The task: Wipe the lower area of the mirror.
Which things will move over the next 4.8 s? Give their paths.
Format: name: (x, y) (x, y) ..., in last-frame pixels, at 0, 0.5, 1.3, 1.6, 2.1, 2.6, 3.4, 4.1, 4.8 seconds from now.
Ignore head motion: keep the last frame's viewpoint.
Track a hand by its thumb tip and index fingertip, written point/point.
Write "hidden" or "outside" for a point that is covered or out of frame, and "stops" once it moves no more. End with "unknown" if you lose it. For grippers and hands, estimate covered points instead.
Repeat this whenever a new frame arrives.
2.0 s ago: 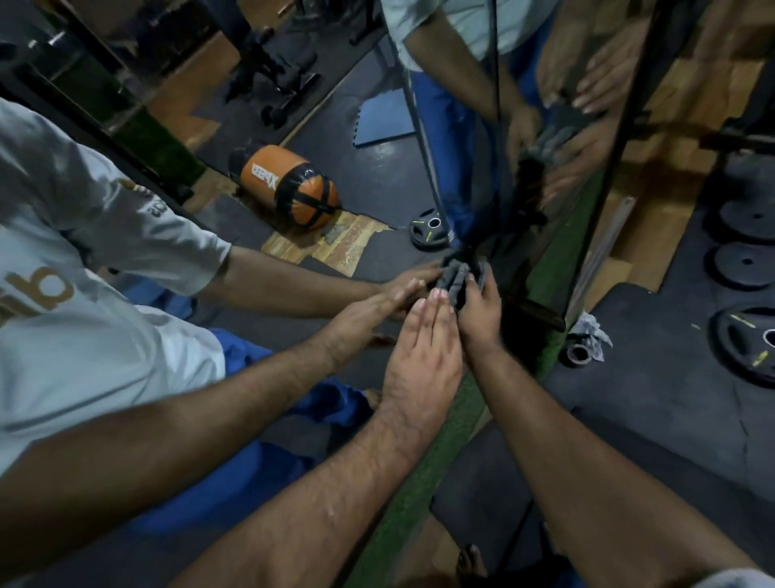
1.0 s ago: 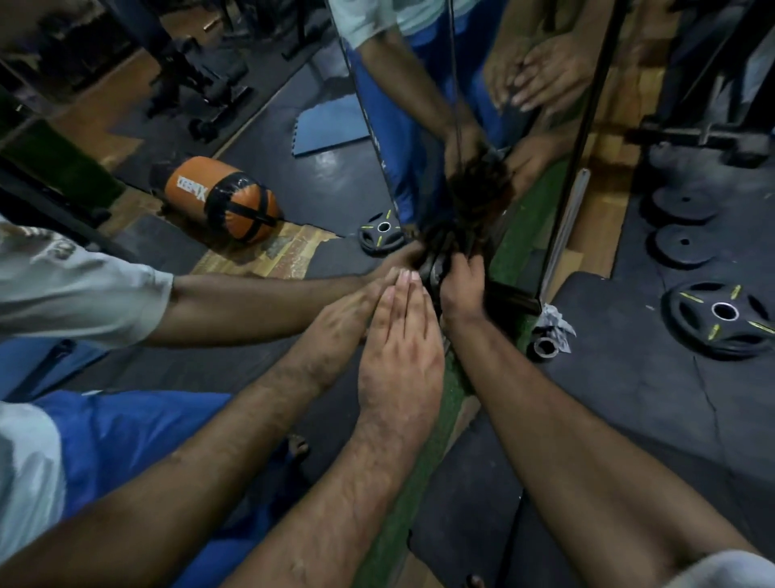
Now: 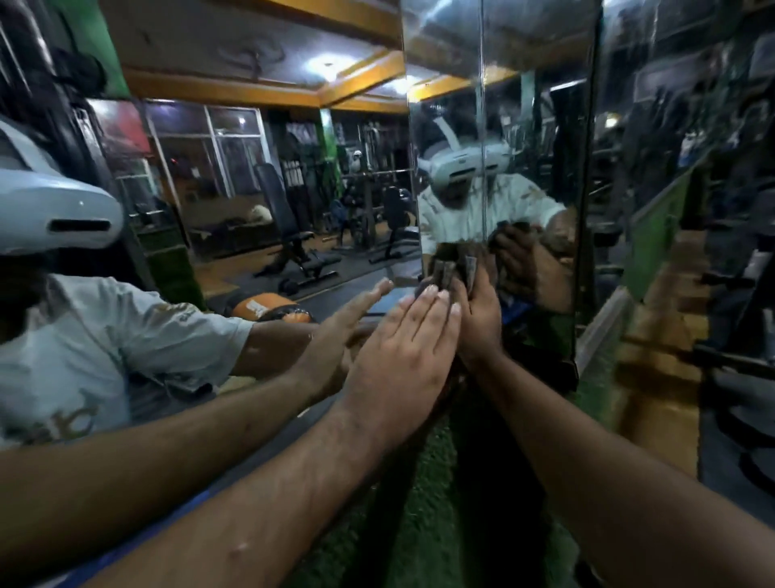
grey cleaning cloth: (459, 274) (460, 296) (446, 316) (429, 322) (425, 356) (423, 313) (416, 337) (397, 382) (363, 401)
left hand: (437, 347)/(442, 298) (432, 348)/(419, 290) (418, 350)/(423, 297) (398, 363)/(383, 299) (382, 374)/(381, 312) (354, 390)/(348, 324) (341, 412)/(348, 344) (287, 462)/(274, 387) (244, 442)/(221, 356)
right hand: (451, 271)/(467, 249) (458, 289)/(471, 265) (436, 337)/(446, 291) (425, 322)/(445, 280) (422, 369)/(431, 317) (427, 309)/(446, 271) (410, 338)/(432, 298) (386, 395)/(410, 341) (356, 422)/(361, 361)

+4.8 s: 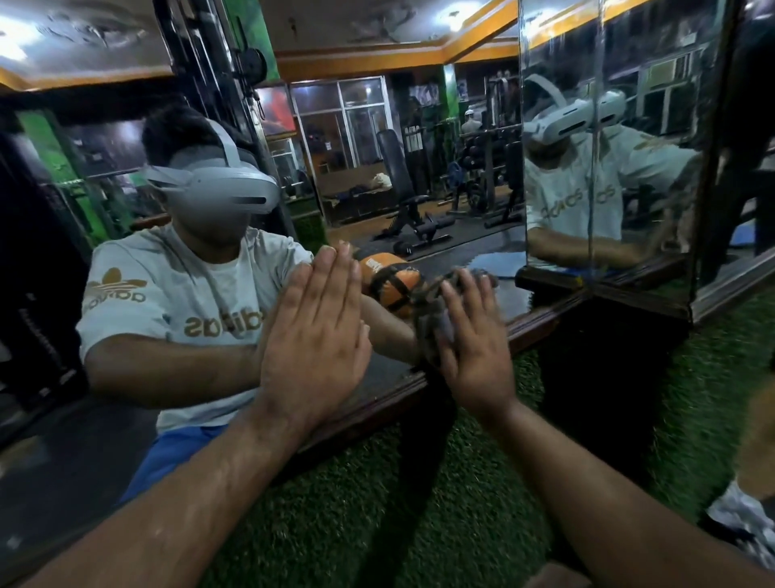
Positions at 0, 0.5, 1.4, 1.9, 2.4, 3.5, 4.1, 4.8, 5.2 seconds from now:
grey cleaning cloth: (449, 310) (439, 216) (416, 244) (394, 266) (398, 327) (318, 286) (335, 271) (167, 188) (179, 270)
left hand: (358, 314)/(345, 250) (335, 287)/(313, 220) (335, 275)/(310, 218) (331, 277)/(310, 219) (320, 334)/(300, 279) (239, 366)/(218, 299) (212, 298)/(169, 223) (73, 257)/(21, 173) (102, 346)/(64, 276)
right hand: (442, 327)/(449, 277) (429, 223)/(451, 171) (390, 255)/(407, 200) (366, 288)/(376, 232) (374, 350)/(385, 296) (292, 302)/(324, 238) (327, 279)/(343, 215) (144, 212)/(139, 134) (152, 295)/(150, 223)

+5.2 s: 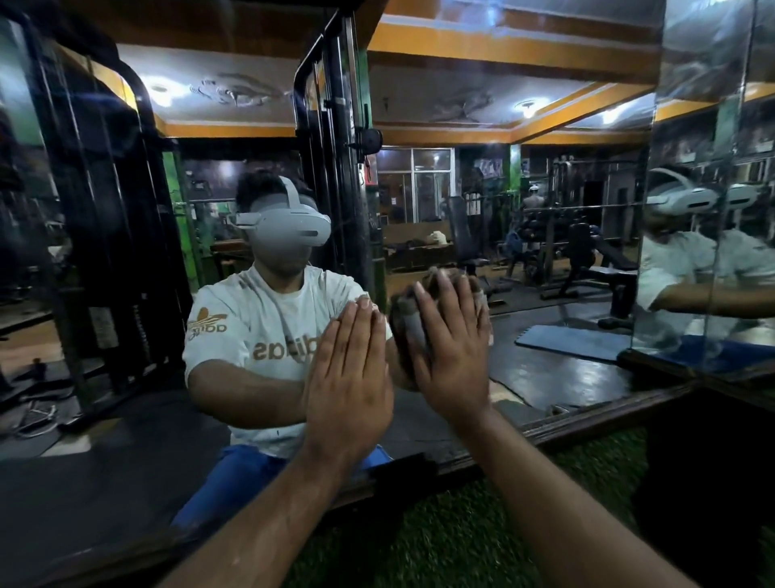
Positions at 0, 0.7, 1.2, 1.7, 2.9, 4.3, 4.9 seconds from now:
grey cleaning cloth: (436, 315) (460, 378) (378, 375) (341, 368) (255, 303) (233, 452) (191, 404)
left hand: (381, 357)/(375, 309) (361, 416)/(347, 371) (314, 402)/(284, 356) (280, 379)/(255, 334) (196, 372)/(188, 317) (152, 470)/(129, 417) (109, 434)/(72, 376)
right hand: (415, 329)/(423, 282) (443, 375)/(485, 347) (348, 383)/(376, 334) (311, 382)/(311, 334) (227, 324)/(221, 284) (211, 477)/(210, 428) (158, 418)/(178, 360)

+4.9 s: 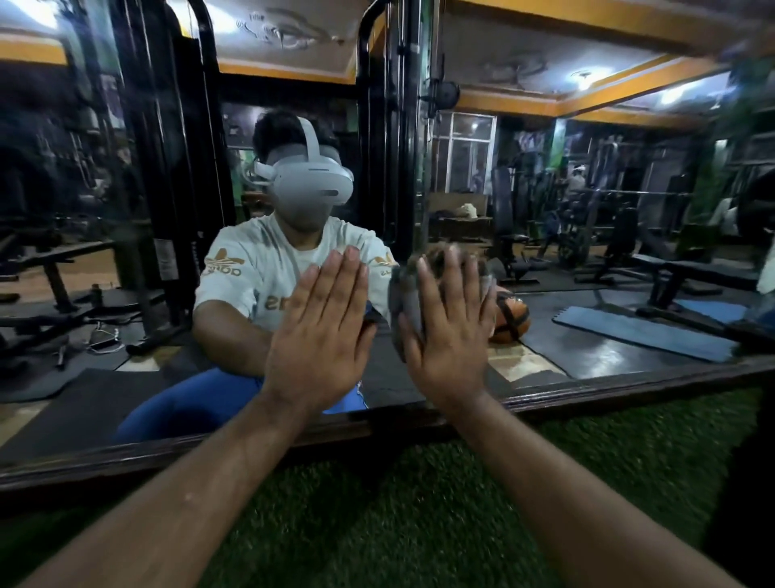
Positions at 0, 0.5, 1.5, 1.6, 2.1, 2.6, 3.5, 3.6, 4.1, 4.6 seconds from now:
grey cleaning cloth: (437, 297) (401, 277) (372, 105) (321, 115) (311, 216) (343, 289) (328, 352) (314, 331) (241, 285) (172, 255)
left hand: (369, 314)/(353, 257) (324, 284)/(311, 222) (269, 243)/(254, 175) (244, 231)/(230, 165) (254, 249)/(226, 174) (258, 331)/(226, 268) (236, 389)/(203, 319) (203, 372)/(159, 305) (132, 316)/(86, 246) (64, 266)/(24, 191)
right hand: (405, 306)/(426, 257) (373, 296)/(379, 244) (334, 110)/(361, 48) (286, 129)/(300, 64) (278, 235)/(280, 186) (314, 312)/(309, 263) (293, 362)/(327, 308) (271, 337)/(313, 284) (191, 303)/(219, 243) (134, 288)/(113, 226)

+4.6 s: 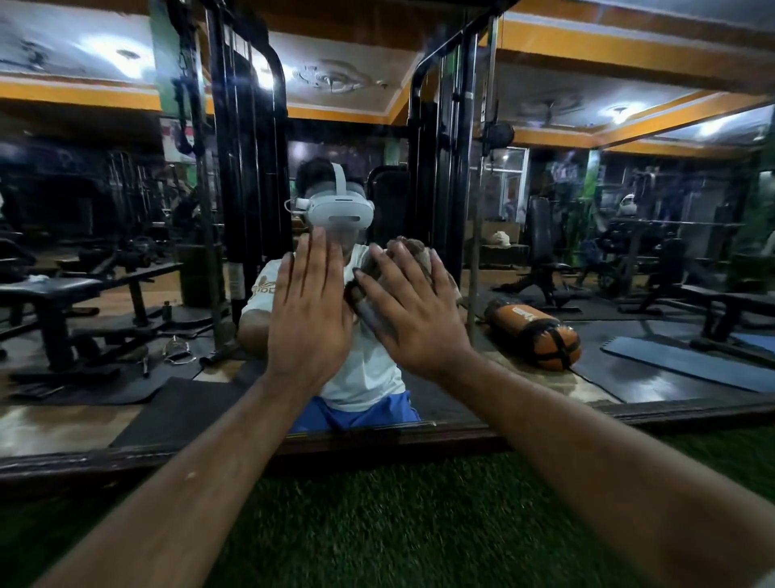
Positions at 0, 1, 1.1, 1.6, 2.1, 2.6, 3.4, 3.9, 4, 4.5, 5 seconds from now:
grey cleaning cloth: (400, 282) (417, 270) (416, 297) (403, 376) (364, 389) (347, 384) (294, 347) (262, 327) (257, 330) (262, 363) (242, 364)
left hand: (340, 289)/(325, 238) (336, 351)/(318, 302) (343, 366)/(322, 317) (342, 393)/(331, 348) (312, 414)/(300, 366) (288, 418)/(246, 372) (236, 345)/(217, 298) (201, 365)/(189, 317) (199, 365)/(190, 318) (184, 376)/(188, 319) (172, 393)/(144, 347)
right hand: (368, 306)/(364, 262) (391, 282)/(398, 240) (386, 311)/(398, 268) (375, 398)/(381, 353) (357, 413)/(335, 381) (335, 396)/(316, 361) (288, 368)/(264, 339) (261, 354)/(233, 323) (248, 353)/(225, 316) (253, 382)/(235, 341) (234, 386)/(203, 355)

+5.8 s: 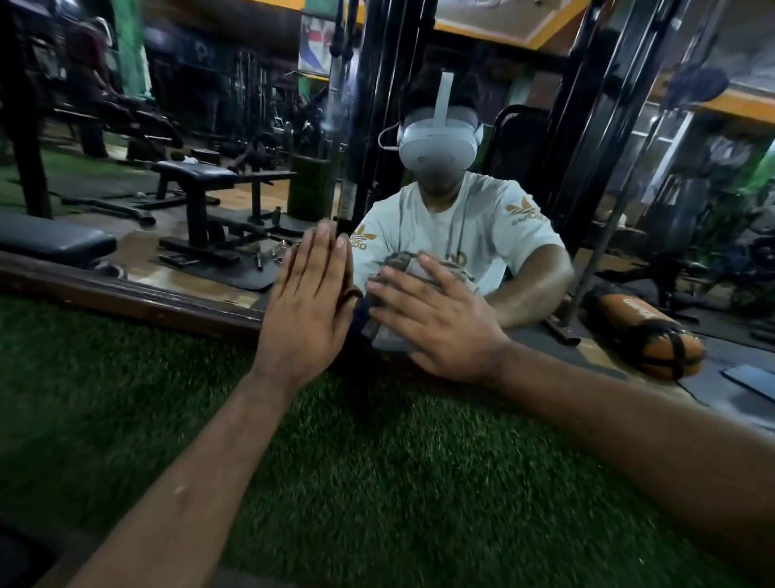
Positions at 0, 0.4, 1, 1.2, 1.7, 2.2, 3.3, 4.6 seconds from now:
grey cleaning cloth: (412, 301) (390, 275) (376, 153) (341, 248) (348, 297) (327, 264) (228, 232) (173, 183)
left hand: (354, 292)/(336, 235) (333, 284)/(305, 221) (307, 271)/(277, 210) (301, 278)/(274, 210) (284, 274)/(258, 212) (254, 277)/(231, 225) (174, 235)/(145, 161) (100, 202)/(99, 136)
right hand: (406, 331)/(376, 289) (385, 312)/(355, 269) (364, 186)/(346, 140) (339, 280)/(308, 248) (345, 325)/(312, 288) (318, 288)/(286, 248) (220, 269)/(192, 224) (164, 205)/(145, 162)

